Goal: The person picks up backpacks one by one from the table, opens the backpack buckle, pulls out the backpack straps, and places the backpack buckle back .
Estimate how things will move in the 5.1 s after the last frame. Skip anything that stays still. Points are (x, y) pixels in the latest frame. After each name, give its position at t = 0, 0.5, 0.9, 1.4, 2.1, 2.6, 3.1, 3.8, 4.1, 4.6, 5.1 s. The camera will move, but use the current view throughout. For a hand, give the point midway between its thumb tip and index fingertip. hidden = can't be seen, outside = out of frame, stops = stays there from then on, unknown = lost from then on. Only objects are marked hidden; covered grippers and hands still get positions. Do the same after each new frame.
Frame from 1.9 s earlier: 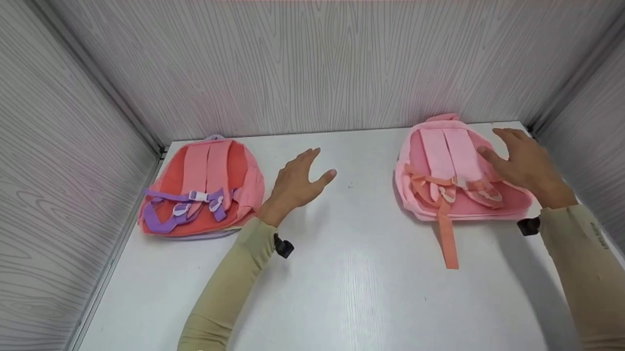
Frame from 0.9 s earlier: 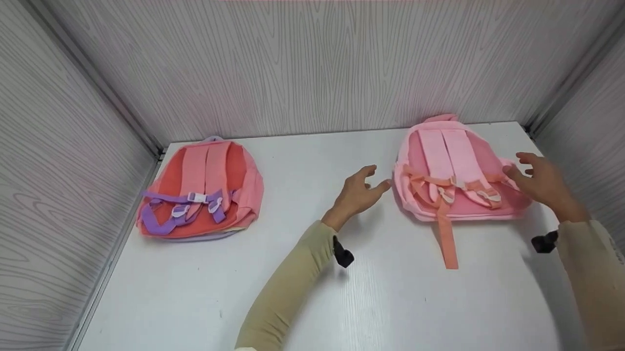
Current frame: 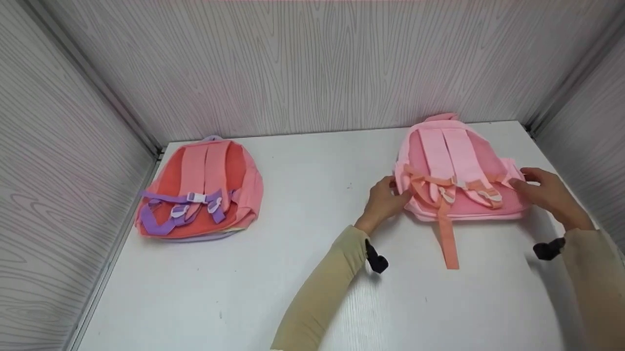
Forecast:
light pink backpack with orange straps: (457, 173) (456, 175) (449, 179) (436, 183) (414, 187) (394, 194) (374, 200) (359, 207) (350, 209) stops
left hand: (402, 182) (401, 186) (394, 189) (382, 194) (359, 202) (337, 207) (317, 214) (299, 221) (291, 222) (282, 218) (289, 212)
right hand: (512, 170) (508, 174) (500, 177) (485, 183) (461, 189) (440, 196) (425, 201) (411, 211) (406, 214) (412, 208) (401, 201)

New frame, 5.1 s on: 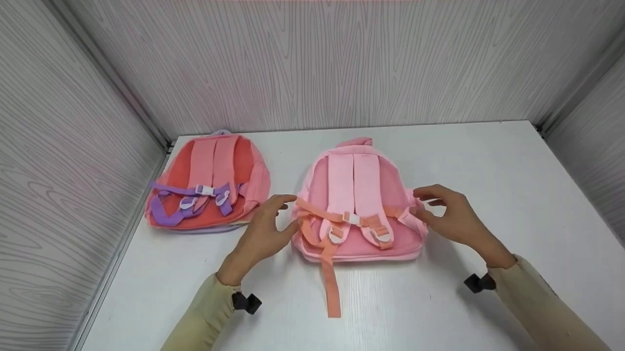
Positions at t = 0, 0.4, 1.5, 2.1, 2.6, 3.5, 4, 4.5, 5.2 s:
left hand: (295, 207) (319, 208) (345, 210) (345, 212) (344, 212) (347, 209) stops
right hand: (407, 198) (389, 203) (356, 215) (349, 218) (350, 215) (352, 210) stops

